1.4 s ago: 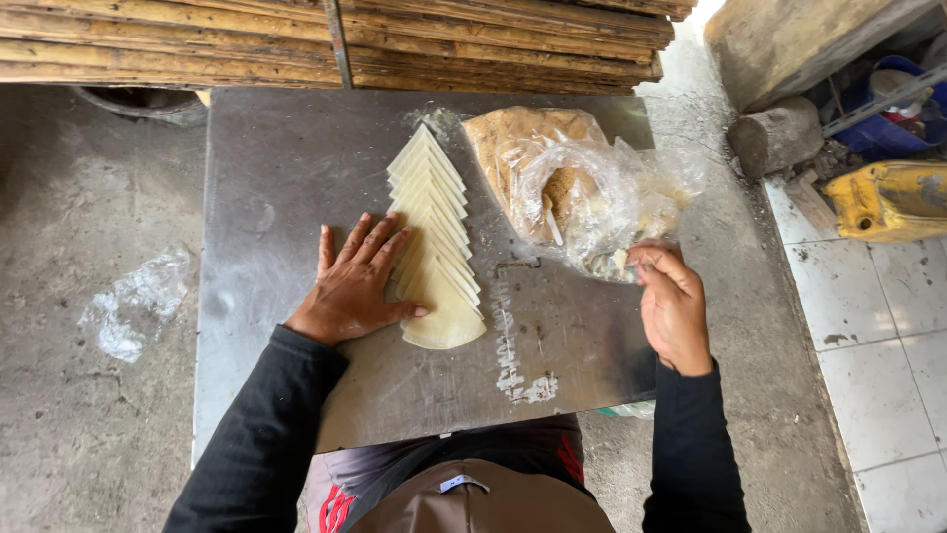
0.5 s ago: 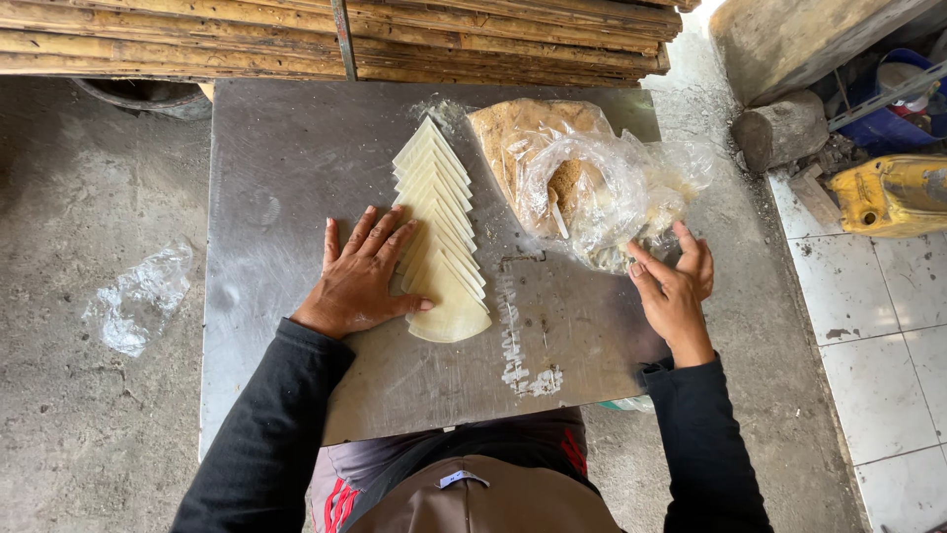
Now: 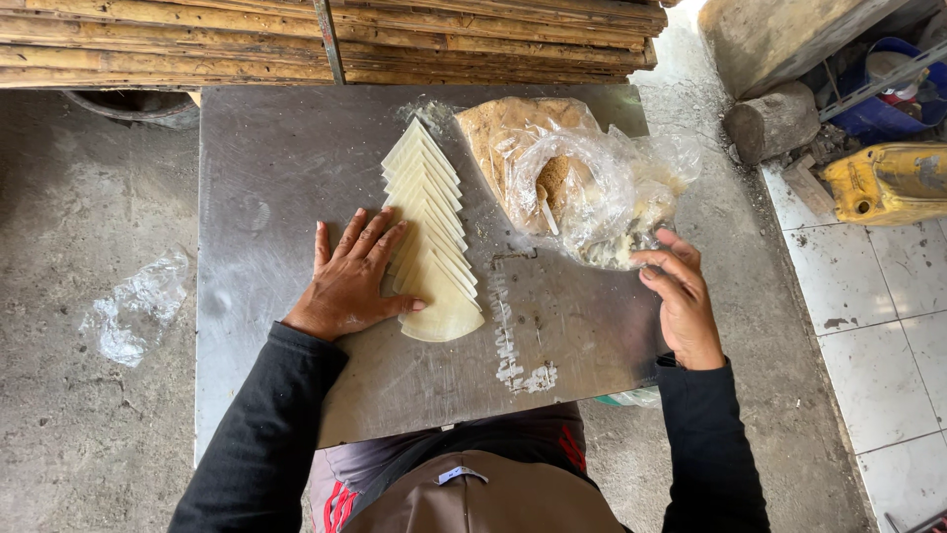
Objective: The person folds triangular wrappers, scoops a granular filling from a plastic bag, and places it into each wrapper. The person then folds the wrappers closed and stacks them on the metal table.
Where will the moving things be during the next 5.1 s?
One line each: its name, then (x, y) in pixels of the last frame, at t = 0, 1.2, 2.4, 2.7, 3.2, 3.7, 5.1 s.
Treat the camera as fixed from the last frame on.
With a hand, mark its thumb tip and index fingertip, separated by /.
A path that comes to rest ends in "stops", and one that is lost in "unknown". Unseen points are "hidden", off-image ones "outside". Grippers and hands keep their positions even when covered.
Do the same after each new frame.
left hand: (426, 313)/(399, 224) (437, 310)/(409, 222) (439, 311)/(411, 223) (441, 312)/(415, 226) (443, 312)/(418, 228) (441, 313)/(424, 243) (442, 311)/(408, 228)
right hand: (647, 274)/(637, 260) (462, 311)/(449, 277) (467, 316)/(439, 281) (463, 303)/(438, 268) (459, 277)/(442, 239) (459, 244)/(443, 207) (466, 291)/(436, 253)

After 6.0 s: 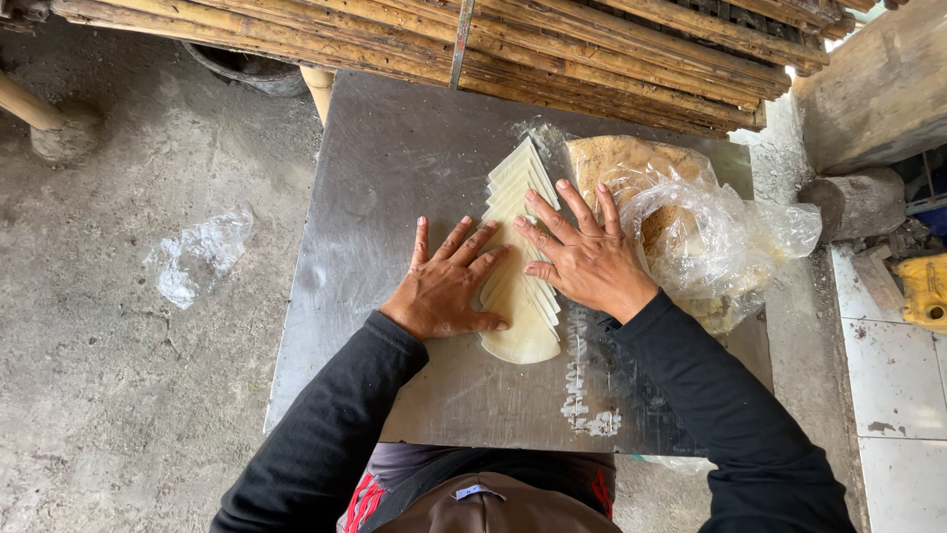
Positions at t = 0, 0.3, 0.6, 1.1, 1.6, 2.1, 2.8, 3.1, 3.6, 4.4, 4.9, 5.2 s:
left hand: (507, 329)/(504, 246) (505, 329)/(502, 243) (506, 327)/(497, 240) (502, 322)/(494, 252) (499, 204)/(502, 153) (503, 212)/(501, 166) (504, 221)/(503, 174) (505, 219)/(502, 174) (501, 226)/(501, 177) stops
right hand: (525, 272)/(518, 225) (521, 261)/(514, 217) (517, 257)/(510, 211) (512, 256)/(505, 210) (512, 257)/(508, 214) (519, 245)/(517, 201) (527, 222)/(511, 191) (530, 226)/(519, 191) (534, 272)/(525, 242) (543, 172)/(520, 155) (540, 177)/(539, 161) (576, 129)/(512, 166)

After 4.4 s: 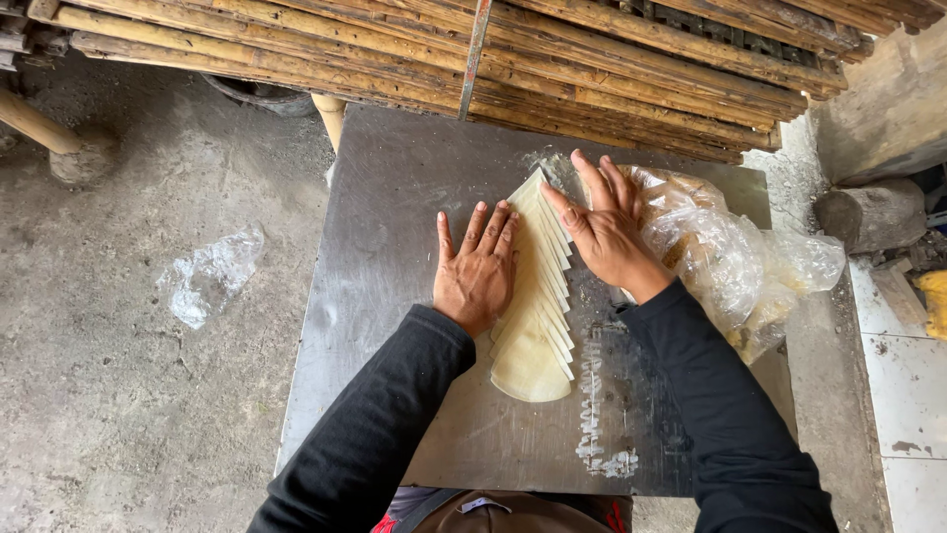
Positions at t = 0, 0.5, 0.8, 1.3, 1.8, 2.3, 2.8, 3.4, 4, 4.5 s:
right hand: (557, 206)/(532, 186) (553, 209)/(551, 191) (590, 163)/(524, 197) (563, 162)/(516, 195) (562, 187)/(534, 196) (582, 175)/(551, 177) (554, 253)/(531, 216) (536, 216)/(522, 176) (583, 197)/(583, 153) (861, 369)/(768, 307)

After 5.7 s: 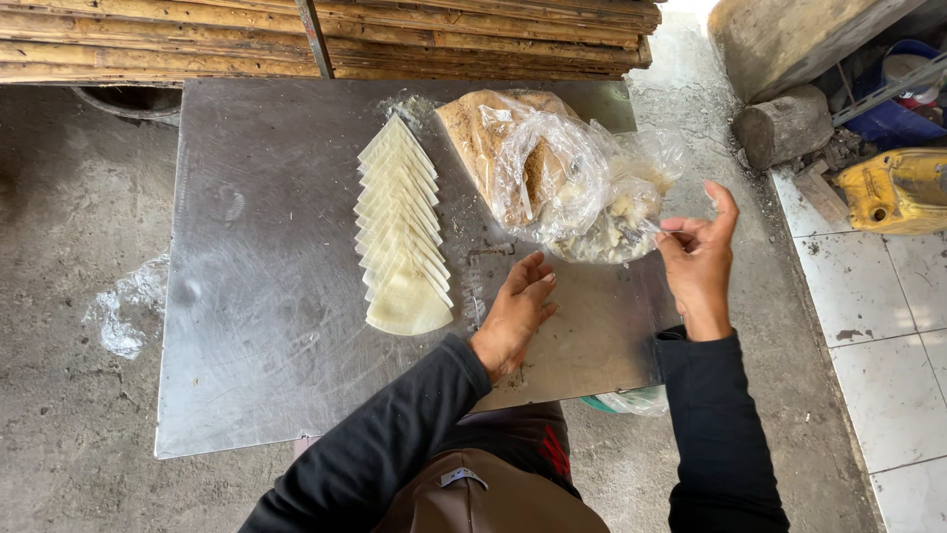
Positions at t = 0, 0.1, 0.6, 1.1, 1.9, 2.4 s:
clear plastic bag of pale paste: (621, 210) (622, 212) (640, 225) (627, 222) (626, 206) (631, 211)
left hand: (549, 281)/(542, 256) (551, 276)/(547, 252) (627, 217)/(627, 196) (605, 199)/(600, 206) (619, 234)/(618, 237) (622, 234)/(617, 234)
right hand: (657, 231)/(710, 176) (673, 235)/(722, 186) (666, 234)/(726, 188) (737, 210)/(701, 186) (674, 233)/(618, 228) (652, 255)/(615, 230)

